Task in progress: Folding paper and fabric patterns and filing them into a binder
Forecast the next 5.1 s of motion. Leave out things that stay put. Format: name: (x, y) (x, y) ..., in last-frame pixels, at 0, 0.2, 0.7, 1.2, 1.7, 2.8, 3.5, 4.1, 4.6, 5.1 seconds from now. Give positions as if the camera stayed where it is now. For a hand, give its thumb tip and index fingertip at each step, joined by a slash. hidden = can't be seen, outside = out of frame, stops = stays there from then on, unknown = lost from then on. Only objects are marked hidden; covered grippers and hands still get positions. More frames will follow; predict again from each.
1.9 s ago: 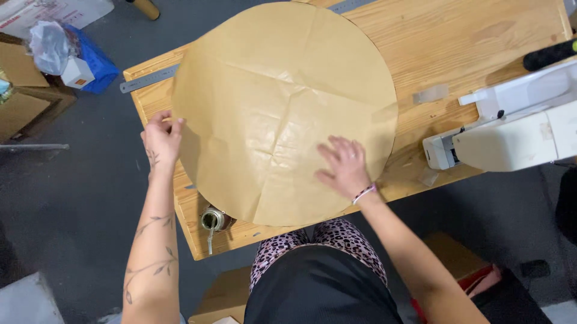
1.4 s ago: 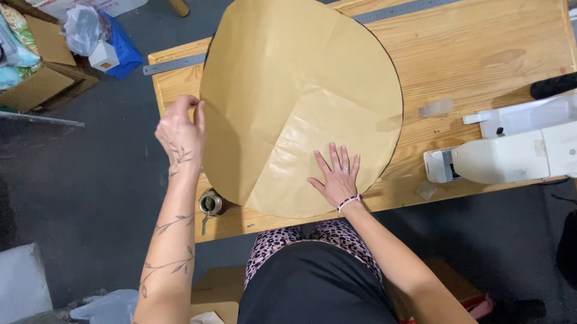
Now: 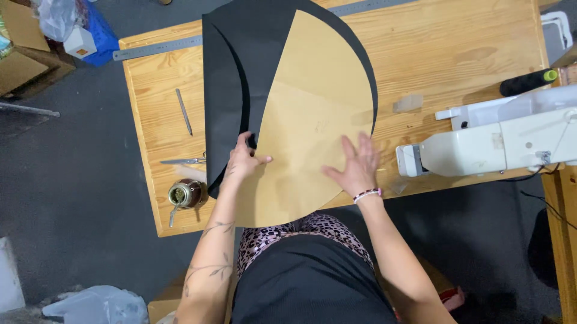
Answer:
tan paper circle pattern: (308, 131) (306, 132) (265, 142) (266, 133) (312, 112) (303, 153) (305, 110) (313, 102) (299, 123) (299, 123)
black fabric circle: (239, 72) (239, 72) (239, 72) (239, 72) (239, 72) (239, 72) (245, 111) (248, 109) (248, 107) (257, 110)
left hand: (269, 159)/(249, 134) (270, 150)/(255, 119) (231, 133)/(230, 118) (236, 158)/(232, 150) (171, 127)/(134, 117) (301, 188)/(292, 158) (242, 205)/(227, 206) (243, 185)/(238, 180) (250, 187)/(250, 183) (245, 187)/(238, 186)
right hand: (323, 169)/(343, 136) (290, 194)/(293, 141) (322, 143)/(355, 114) (321, 154)/(369, 94) (364, 113)/(372, 92) (347, 120)/(336, 124) (324, 117)/(330, 107) (328, 109)/(336, 102) (240, 185)/(236, 184) (316, 119)/(312, 116)

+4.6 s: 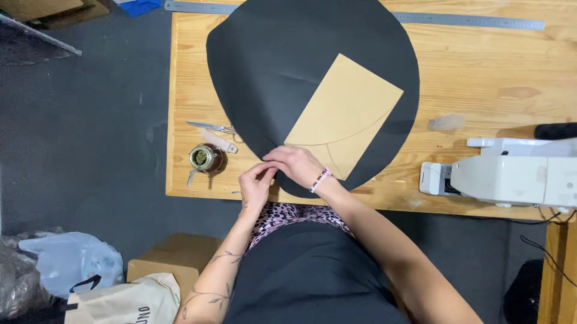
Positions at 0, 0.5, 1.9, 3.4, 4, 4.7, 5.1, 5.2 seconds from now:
tan paper circle pattern: (344, 115) (344, 115) (344, 115) (438, 33) stops
black fabric circle: (302, 86) (317, 92) (302, 100) (301, 75) (308, 84) (424, 149) (489, 294) outside
left hand: (275, 168)/(277, 164) (267, 167)/(259, 165) (266, 168)/(265, 166) (279, 113)/(269, 112) (270, 104)/(270, 113) (303, 125)/(247, 59) (336, 138)/(335, 147) (367, 178)/(357, 179)
right hand: (270, 162)/(265, 160) (363, 115)/(360, 111) (354, 129)/(400, 102) (347, 71)/(360, 57) (354, 80)/(357, 73) (457, 105)/(558, 32) (472, 235)/(573, 226) (473, 277)/(546, 271)

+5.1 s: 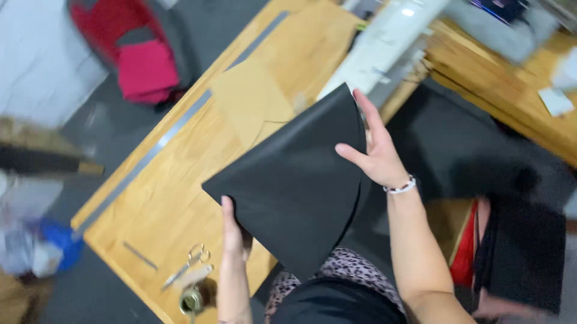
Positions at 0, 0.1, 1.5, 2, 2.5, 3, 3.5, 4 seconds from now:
black fabric circle: (298, 184) (332, 195) outside outside outside outside outside outside
left hand: (225, 189)/(246, 190) (268, 187)/(273, 192) outside outside outside outside outside outside
right hand: (336, 149)/(358, 93) (372, 167)/(391, 120) outside outside/(576, 18) outside outside outside outside

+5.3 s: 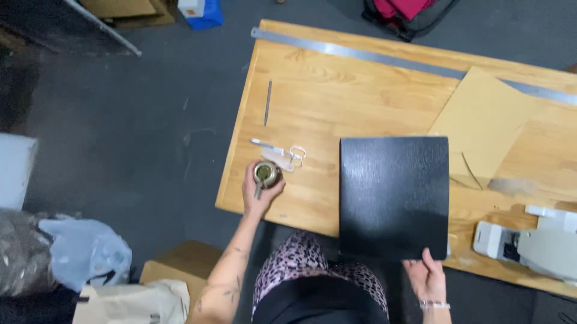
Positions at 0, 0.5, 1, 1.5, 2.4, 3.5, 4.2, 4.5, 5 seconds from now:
black ring binder: (394, 198) (391, 195) (389, 192) (401, 184) (339, 197) (334, 191) stops
mate cup with metal straw: (266, 174) (295, 120) (348, 85) stops
metal scissors: (281, 151) (295, 98) (301, 74) stops
gray pencil: (268, 103) (268, 103) (273, 63) stops
flat translucent plastic tool: (279, 160) (296, 103) (306, 82) stops
left hand: (282, 182)/(261, 162) (309, 122)/(287, 105) (363, 94)/(341, 71) (337, 133)/(317, 110) (245, 218)/(238, 190) (270, 185)/(264, 177) (306, 189)/(305, 179) (352, 220)/(346, 201) (265, 156)/(265, 145)
right hand: (424, 249)/(420, 239) (422, 250)/(424, 234) (419, 245)/(425, 254) (435, 245)/(454, 245) (408, 221)/(422, 216) (403, 209)/(407, 206) (400, 215)/(422, 211) (402, 219)/(423, 212) (398, 223)/(425, 214)

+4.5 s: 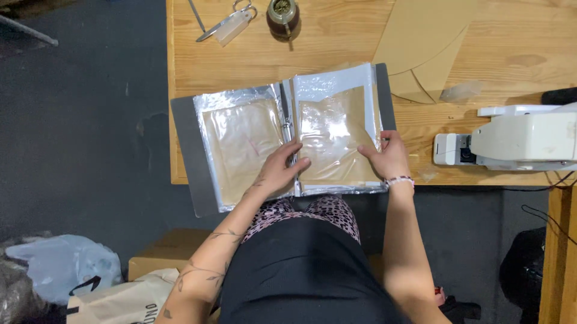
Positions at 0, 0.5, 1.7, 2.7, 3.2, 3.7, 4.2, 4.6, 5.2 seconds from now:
tan paper circle pattern: (422, 47) (422, 47) (422, 47) (422, 47) (422, 47) (422, 47) (425, 35) (420, 32) (248, 73)
black ring binder: (288, 138) (287, 138) (286, 137) (287, 134) (287, 133) (292, 129) (277, 131) stops
left hand: (310, 162)/(303, 145) (202, 116)/(203, 105) (211, 102)/(239, 94) (225, 97)/(225, 72) (217, 90)/(223, 89) (314, 77)/(314, 66) (241, 134)/(230, 118) (232, 134)/(226, 117) (227, 112)/(224, 102)
right hand: (361, 150)/(381, 139) (360, 156)/(384, 141) (300, 211)/(297, 174) (316, 172)/(320, 152) (310, 165)/(315, 145) (354, 140)/(368, 123) (412, 62)/(440, 50) (425, 42)/(440, 36) (273, 85)/(269, 81)

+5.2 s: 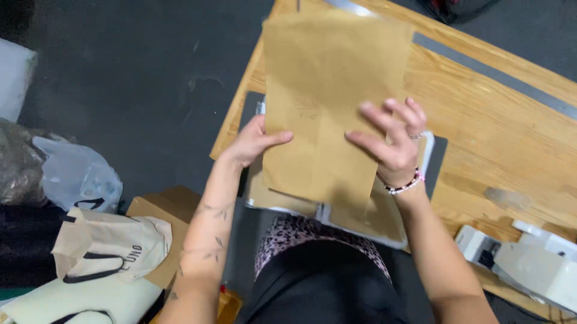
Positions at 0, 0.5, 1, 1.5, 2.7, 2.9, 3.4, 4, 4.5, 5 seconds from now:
tan paper circle pattern: (329, 108) (287, 46) (287, 33) (268, 24) (259, 56) (266, 56) (271, 60) (267, 68) (265, 69) (259, 63)
left hand: (297, 135)/(297, 124) (237, 68)/(247, 85) (279, 112)/(277, 110) (270, 98)/(274, 104) (279, 110)/(275, 112) (279, 112)/(275, 114) (256, 85)/(252, 82) (261, 100)/(260, 89) (259, 100)/(257, 86) (291, 119)/(281, 114)
right hand: (351, 136)/(350, 133) (320, 96)/(326, 84) (338, 71)/(343, 68) (326, 60)/(327, 57) (283, 108)/(289, 102) (294, 113)/(301, 102) (300, 103)/(306, 99) (296, 111)/(302, 103) (290, 110)/(296, 96) (287, 111)/(293, 100)

